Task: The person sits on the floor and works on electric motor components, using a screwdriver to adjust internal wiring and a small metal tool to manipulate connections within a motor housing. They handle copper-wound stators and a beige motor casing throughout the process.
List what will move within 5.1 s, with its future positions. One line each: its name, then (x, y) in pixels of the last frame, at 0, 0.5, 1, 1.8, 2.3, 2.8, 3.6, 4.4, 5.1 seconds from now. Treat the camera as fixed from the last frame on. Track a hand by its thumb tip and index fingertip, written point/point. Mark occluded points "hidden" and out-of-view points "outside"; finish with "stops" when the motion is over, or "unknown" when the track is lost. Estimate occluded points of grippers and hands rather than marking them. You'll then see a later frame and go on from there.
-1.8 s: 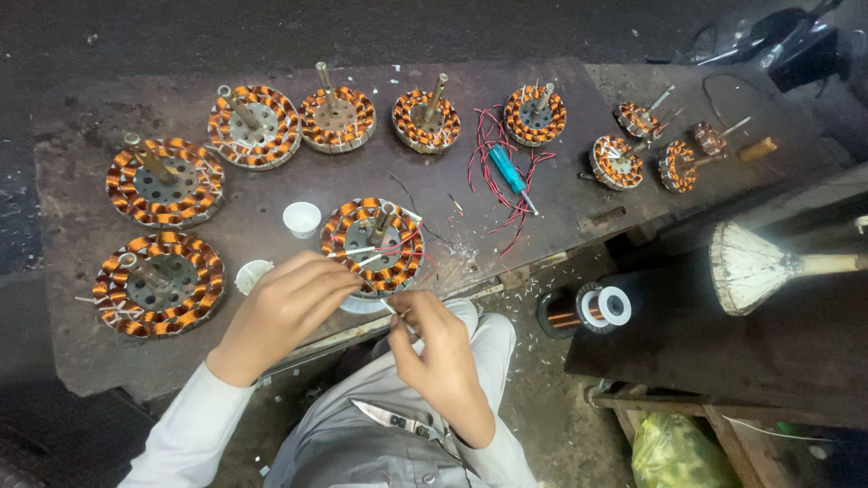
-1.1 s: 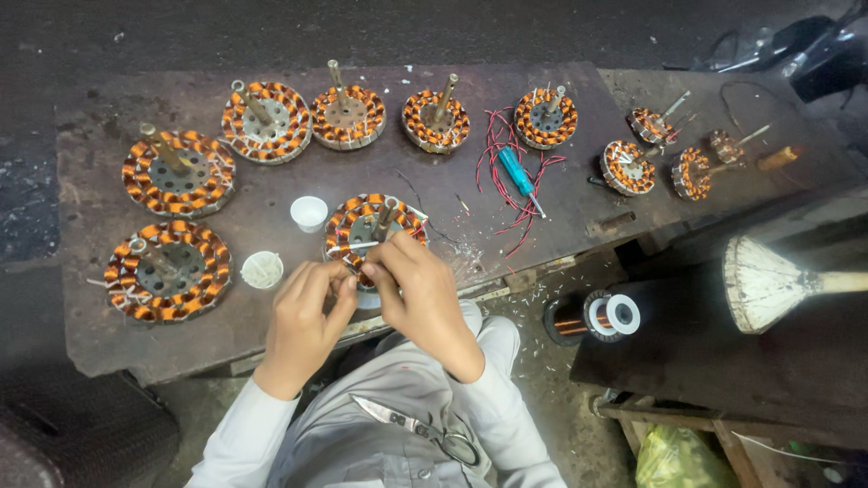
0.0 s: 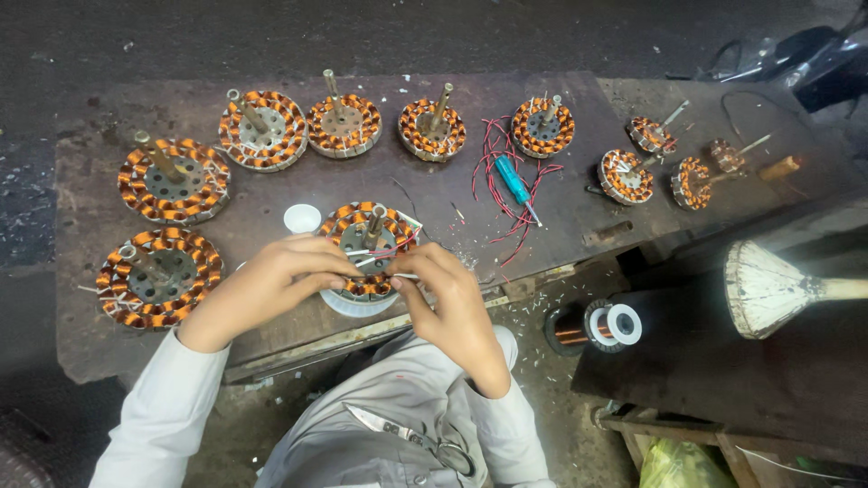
short white insulating sleeve: (404, 275) (384, 286) (377, 284) (380, 279) (370, 273) (369, 270) (378, 276) stops
right hand: (398, 282)/(392, 267) (375, 293)/(371, 275) (377, 291)/(371, 276) (375, 285)/(381, 279) (379, 267)/(392, 276) (378, 264)/(398, 274) (390, 283)/(392, 269) (388, 280)/(397, 271) (370, 282)/(373, 269)

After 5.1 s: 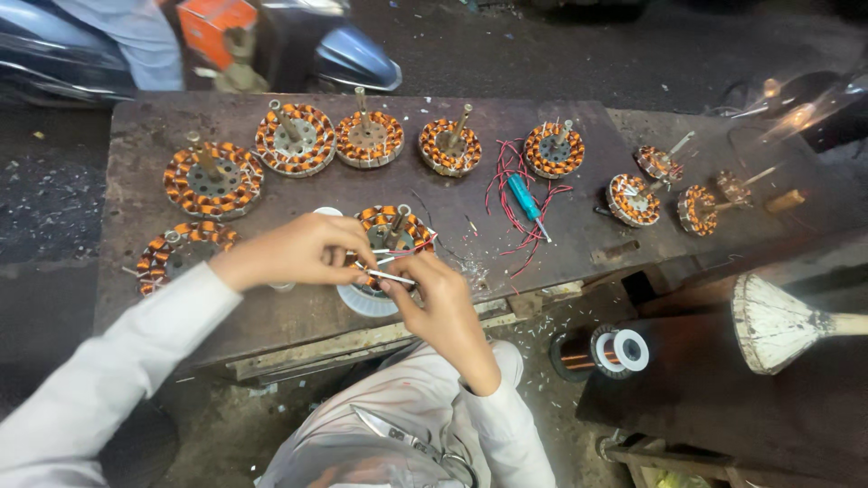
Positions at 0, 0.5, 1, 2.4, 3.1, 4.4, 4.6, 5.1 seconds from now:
short white insulating sleeve: (392, 277) (395, 271) (396, 268) (374, 274) (378, 275) (390, 280) (394, 273) hidden
thin black lead wire: hidden hidden hidden hidden (445, 300) (397, 304) (407, 296) (407, 294)
left hand: (358, 282)/(370, 270) (368, 276)/(365, 268) (371, 277)/(368, 267) (351, 268)/(360, 268) (356, 292)/(371, 263) (381, 306)/(389, 271) (371, 274)/(397, 253) (381, 272)/(395, 263)
right hand: (386, 284)/(390, 271) (388, 280)/(397, 262) (387, 272)/(399, 262) (383, 283)/(387, 279) (453, 317)/(456, 311) (400, 330)/(403, 319) (408, 315)/(414, 309) (393, 315)/(403, 313)

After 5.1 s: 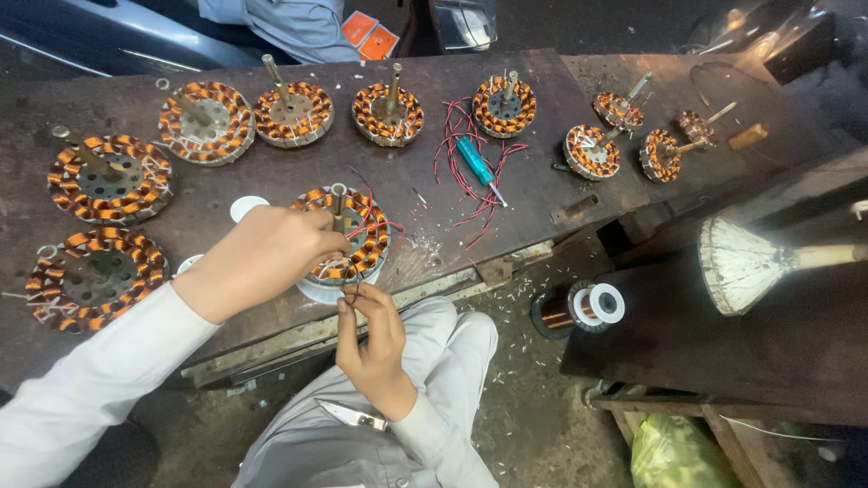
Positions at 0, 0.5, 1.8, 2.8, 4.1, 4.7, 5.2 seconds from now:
copper-wound stator with red leads and white sleeves: (339, 235) (338, 233) (315, 226) stops
thin black lead wire: (355, 281) (366, 263) hidden (377, 176) (353, 163) (356, 168) (357, 172)
left hand: (324, 261)/(339, 249) (329, 237)/(324, 225) (304, 262)/(302, 250) (308, 271)/(298, 264) (301, 265)/(297, 257) (319, 247)/(298, 254) (318, 239)/(309, 247)
right hand: (344, 304)/(352, 301) (383, 260)/(378, 254) (362, 230)/(363, 228) (364, 203)/(362, 204) (353, 170)/(357, 174) (340, 182)/(329, 176) (324, 199)/(320, 179)

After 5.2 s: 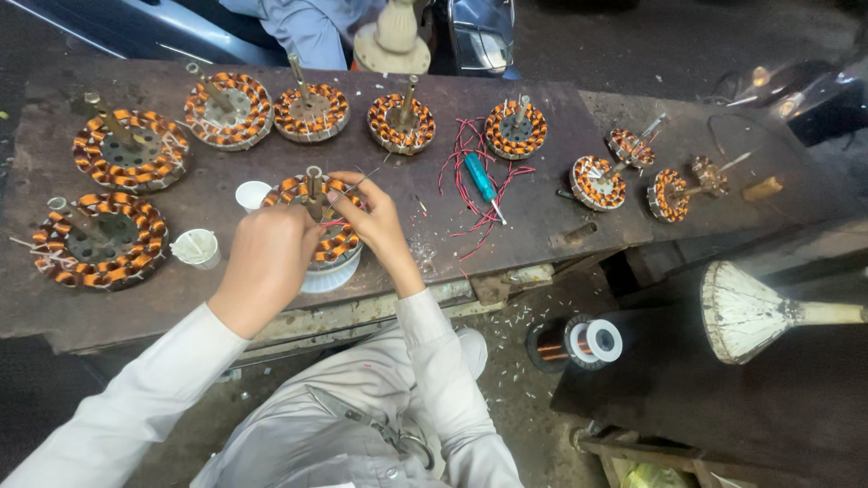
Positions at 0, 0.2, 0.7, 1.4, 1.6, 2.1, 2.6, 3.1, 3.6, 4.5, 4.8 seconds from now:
copper-wound stator with red leads and white sleeves: (315, 220) (310, 222) (280, 223) (280, 225) (282, 223) (291, 225) (283, 226) (282, 222) (271, 229) stops
thin black lead wire: (366, 175) (369, 188) (377, 220) (351, 239) (333, 234) (358, 225) (350, 229) (342, 254) (348, 252) (357, 248) (370, 254)
beige fan motor housing with rod and cups: (392, 41) (392, 41) (392, 41) (392, 41) (392, 41) (392, 41) (392, 41) (392, 41) (392, 41) (444, 167) (442, 174)
left hand: (317, 232)/(308, 239) (302, 241)/(303, 239) (266, 239)/(251, 233) (241, 214)/(245, 205) (234, 241)/(238, 230) (267, 251)/(268, 244) (272, 237)/(259, 231) (265, 239)/(255, 233) (291, 309)/(288, 298) (409, 267)/(397, 226) (431, 266)/(412, 214)
right hand: (331, 197)/(330, 177) (331, 196)/(333, 181) (307, 201)/(319, 188) (314, 205)/(328, 188) (315, 207)/(329, 191) (322, 204)/(335, 193) (314, 208)/(325, 197) (316, 202)/(331, 193) (442, 201)/(455, 205) (437, 148)/(472, 153) (440, 165)/(443, 147)

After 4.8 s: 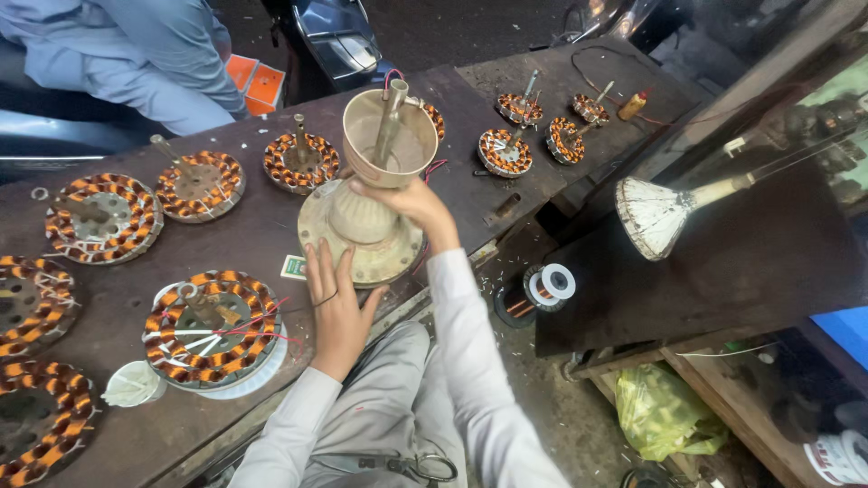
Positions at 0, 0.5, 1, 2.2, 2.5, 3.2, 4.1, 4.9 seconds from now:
left hand: (386, 287)/(347, 246) (372, 286)/(347, 248) (384, 287)/(351, 246) (382, 287)/(352, 248) (384, 286)/(353, 247) (380, 290)/(352, 254) (383, 291)/(353, 255) (372, 297)/(348, 264)
right hand: (356, 189)/(351, 170) (352, 170)/(372, 166) (351, 197)/(355, 166) (346, 196)/(359, 166) (353, 199)/(358, 171) (364, 141)/(374, 120) (361, 242)/(382, 167) (342, 209)/(389, 182)

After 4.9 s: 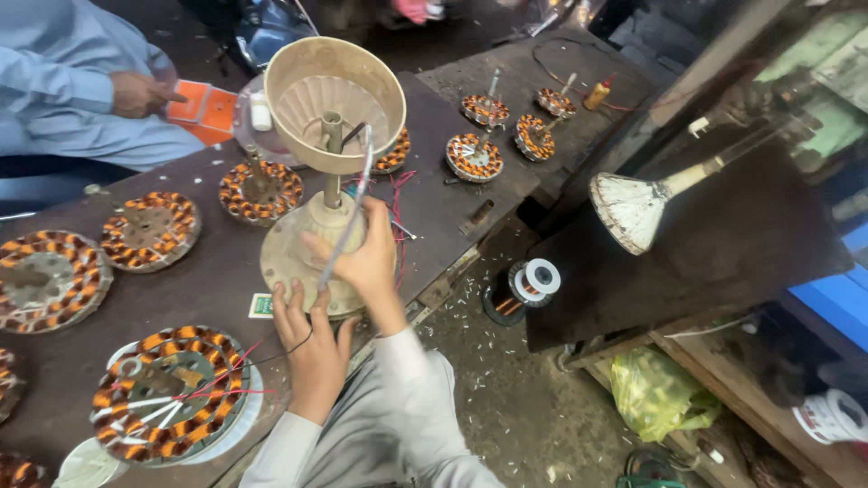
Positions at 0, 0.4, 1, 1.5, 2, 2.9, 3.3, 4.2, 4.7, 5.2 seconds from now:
beige fan motor housing with rod and cups: (330, 226) (336, 230) (335, 228) (335, 228) (334, 228) (329, 237) (329, 229) (329, 227) (332, 211) (335, 207)
teal-handled screwdriver: (362, 199) (371, 204) (432, 283) (401, 307) (406, 257) (397, 247) (394, 244) (394, 231) (395, 217) (402, 220)
left hand: (353, 321)/(324, 290) (358, 316)/(324, 284) (413, 377)/(406, 356) (398, 301)/(402, 278) (357, 222)/(328, 183) (352, 224)/(324, 185) (365, 240)/(325, 184) (366, 248)/(301, 186) (370, 219)/(312, 158) (373, 203)/(311, 130)
right hand: (310, 236)/(358, 201) (396, 228)/(404, 223) (466, 246)/(479, 264) (412, 310)/(403, 286) (406, 262)/(403, 248) (397, 256)/(398, 233) (379, 247)/(375, 249) (414, 258)/(396, 219) (408, 238)/(399, 202) (400, 233)/(404, 194)

